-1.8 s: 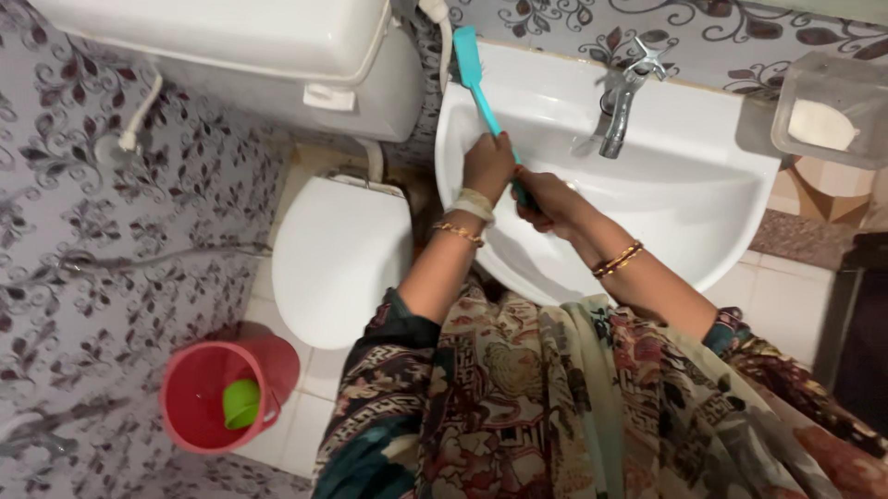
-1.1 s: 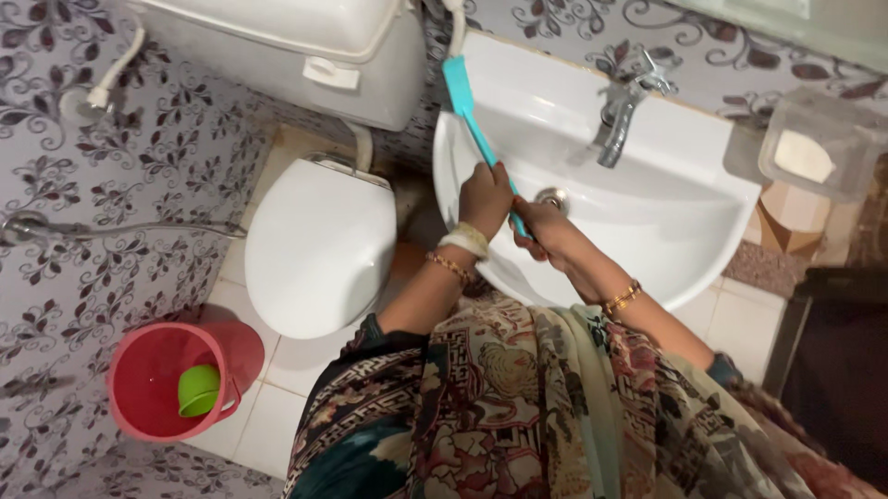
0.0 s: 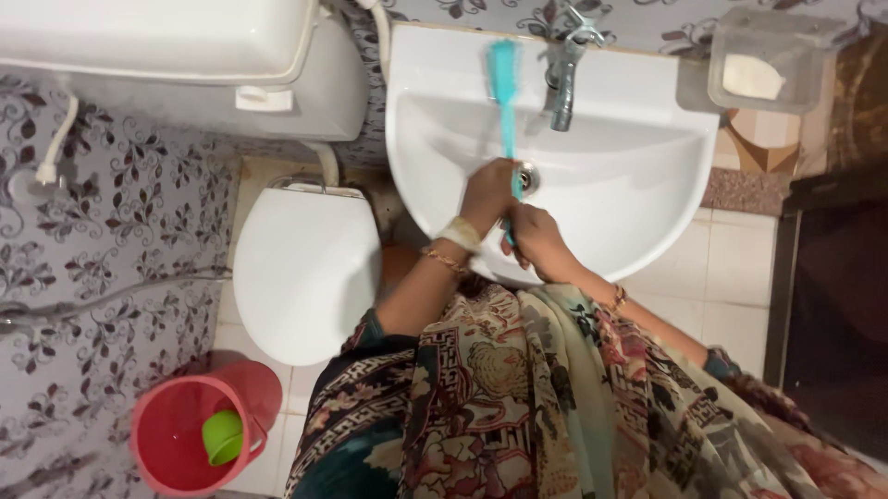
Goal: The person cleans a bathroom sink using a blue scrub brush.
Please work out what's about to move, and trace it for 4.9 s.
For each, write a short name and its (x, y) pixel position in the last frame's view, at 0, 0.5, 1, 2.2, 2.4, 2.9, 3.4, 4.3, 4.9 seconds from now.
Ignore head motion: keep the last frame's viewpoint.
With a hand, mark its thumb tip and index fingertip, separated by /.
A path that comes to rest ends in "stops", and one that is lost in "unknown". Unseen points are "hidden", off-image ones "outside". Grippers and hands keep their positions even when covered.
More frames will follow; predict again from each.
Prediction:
turquoise scrub brush: (509, 140) (535, 131) (547, 122) (543, 174) (607, 197) (628, 171) (610, 174) (609, 128) (611, 130)
left hand: (510, 168)/(515, 163) (529, 157)/(531, 165) (546, 146)/(545, 162) (555, 195)/(566, 209) (617, 214)/(625, 230) (642, 184)/(645, 199) (615, 183)/(614, 201) (622, 152)/(621, 167) (619, 156)/(618, 165)
right hand: (513, 206)/(502, 232) (531, 204)/(518, 219) (552, 186)/(537, 210) (574, 230)/(578, 255) (640, 251)/(641, 269) (689, 212)/(684, 243) (667, 223)/(651, 250) (630, 172)/(628, 205) (634, 183)/(617, 205)

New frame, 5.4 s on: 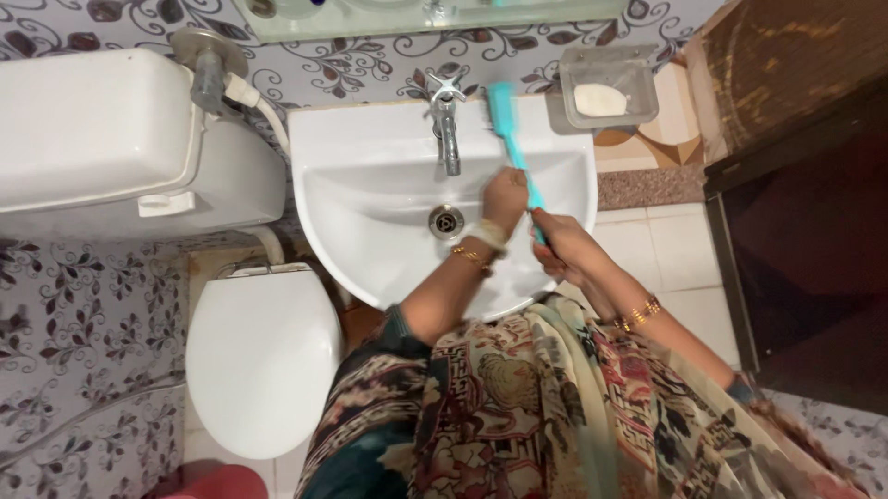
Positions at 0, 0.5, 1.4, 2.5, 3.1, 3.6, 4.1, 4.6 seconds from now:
turquoise scrub brush: (519, 162) (541, 159) (543, 143) (584, 148) (559, 172) (512, 180) (493, 193) (485, 187)
left hand: (521, 170)/(523, 180) (544, 168)/(540, 179) (551, 152)/(549, 168) (576, 166)/(583, 168) (563, 186)/(566, 196) (519, 194)/(522, 207) (500, 206)/(498, 217) (488, 206)/(491, 220)
right hand: (537, 208)/(536, 236) (556, 207)/(547, 230) (565, 193)/(559, 218) (600, 204)/(607, 223) (580, 226)/(578, 251) (540, 232)/(537, 256) (517, 247)/(518, 271) (511, 238)/(514, 264)

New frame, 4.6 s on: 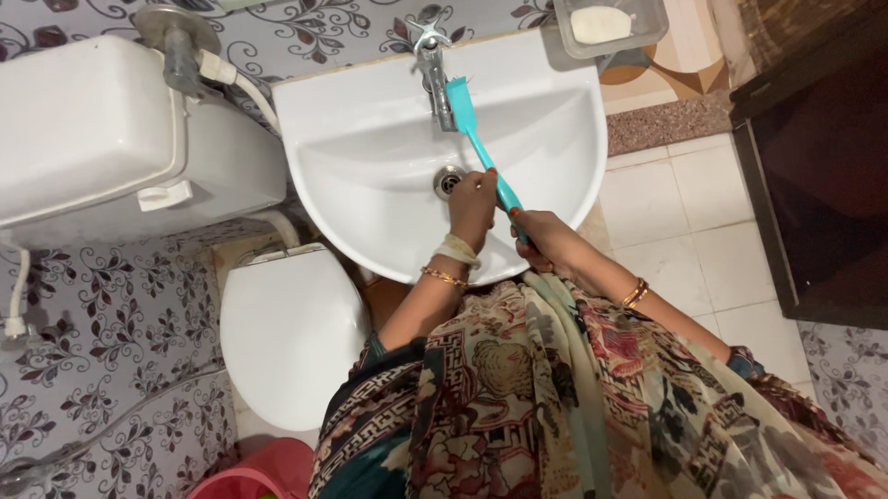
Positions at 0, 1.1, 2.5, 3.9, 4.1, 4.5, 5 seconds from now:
turquoise scrub brush: (486, 157) (517, 112) (616, 91) (553, 138) (598, 126) (576, 137) (555, 124)
left hand: (492, 176)/(497, 190) (530, 144)/(521, 147) (625, 136)/(626, 137) (561, 165)/(559, 165) (601, 152)/(599, 161) (581, 154)/(582, 170) (565, 138)/(564, 154)
right hand: (517, 209)/(522, 237) (542, 156)/(553, 189) (641, 146)/(626, 183) (590, 178)/(576, 208) (623, 164)/(620, 194) (598, 175)/(578, 203) (585, 154)/(580, 183)

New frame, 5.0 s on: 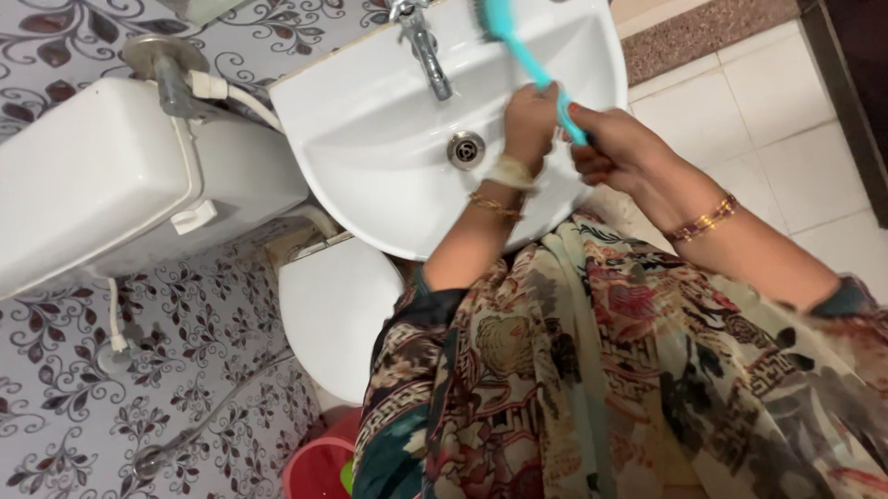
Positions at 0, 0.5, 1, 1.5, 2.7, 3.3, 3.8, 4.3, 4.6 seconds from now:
turquoise scrub brush: (534, 71) (515, 82) (428, 122) (424, 112) (392, 121) (343, 151) (375, 131) (399, 133) (429, 125)
left hand: (551, 84)/(554, 103) (532, 113)/(534, 113) (441, 146)/(457, 157) (435, 137)/(448, 144) (394, 149)/(401, 152) (361, 138)/(368, 149) (397, 149)/(404, 155) (411, 143)/(414, 148) (444, 138)/(442, 144)
right hand: (572, 101)/(569, 136) (542, 142)/(537, 180) (456, 177)/(451, 208) (434, 172)/(443, 197) (406, 151)/(412, 170) (382, 189)/(400, 210) (427, 197)/(421, 202) (445, 193)/(436, 209) (465, 191)/(463, 211)

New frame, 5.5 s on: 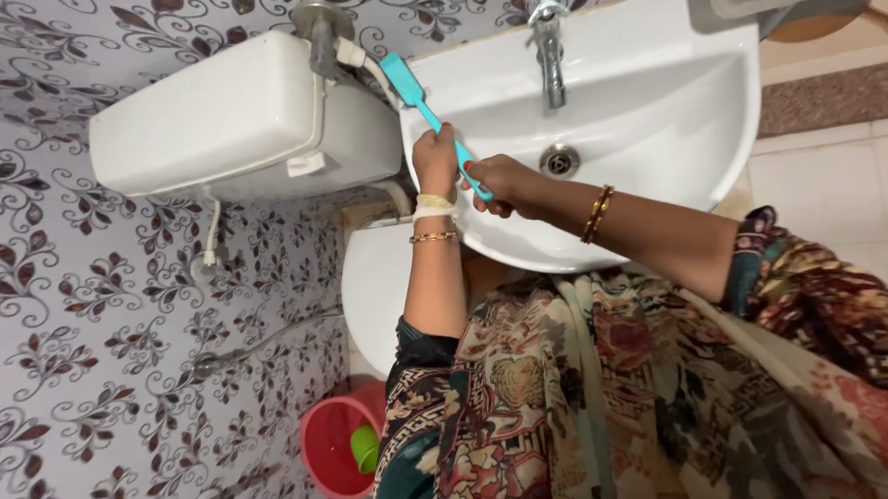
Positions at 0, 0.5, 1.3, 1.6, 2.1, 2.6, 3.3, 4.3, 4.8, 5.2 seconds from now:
turquoise scrub brush: (436, 125) (426, 114) (528, 123) (477, 112) (473, 130) (494, 103) (514, 102) (519, 101) (529, 106) (489, 106)
left hand: (452, 123)/(458, 141) (443, 117)/(449, 134) (539, 123)/(531, 136) (494, 119)/(479, 110) (494, 141)/(468, 131) (590, 168)/(593, 145) (745, 276)/(831, 228) (567, 194)/(542, 149) (546, 140)/(546, 149) (514, 125)/(508, 123)
right hand: (473, 163)/(469, 187) (458, 159)/(462, 182) (558, 169)/(560, 195) (515, 172)/(510, 188) (521, 172)/(529, 191) (543, 170)/(545, 160) (560, 147)/(582, 152) (561, 156)/(576, 165) (546, 188)/(556, 204) (516, 173)/(518, 190)

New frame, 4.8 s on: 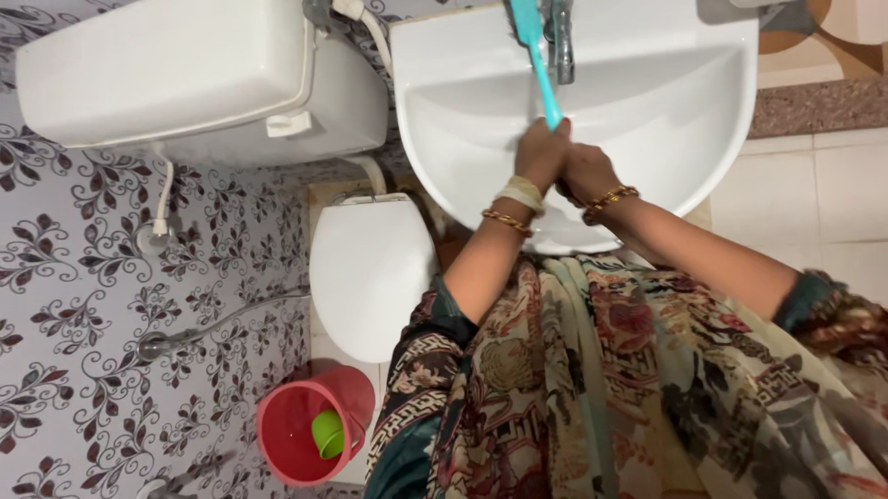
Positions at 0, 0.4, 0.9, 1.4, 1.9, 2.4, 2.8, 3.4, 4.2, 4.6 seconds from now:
turquoise scrub brush: (544, 83) (506, 77) (515, 83) (481, 66) (463, 90) (471, 108) (521, 106) (607, 102) (675, 138) (707, 98)
left hand: (558, 120)/(555, 131) (530, 100)/(523, 98) (528, 114)/(525, 113) (512, 89)/(507, 92) (489, 113)/(492, 117) (507, 125)/(507, 130) (560, 122)/(557, 114) (631, 125)/(624, 116) (695, 143)/(700, 145) (733, 127)/(721, 144)
right hand: (550, 170)/(558, 188) (525, 150)/(525, 169) (531, 159)/(534, 184) (520, 128)/(514, 154) (499, 160)/(501, 173) (523, 182)/(518, 178) (561, 168)/(567, 174) (639, 165)/(650, 183) (725, 170)/(741, 181) (757, 167)/(746, 203)

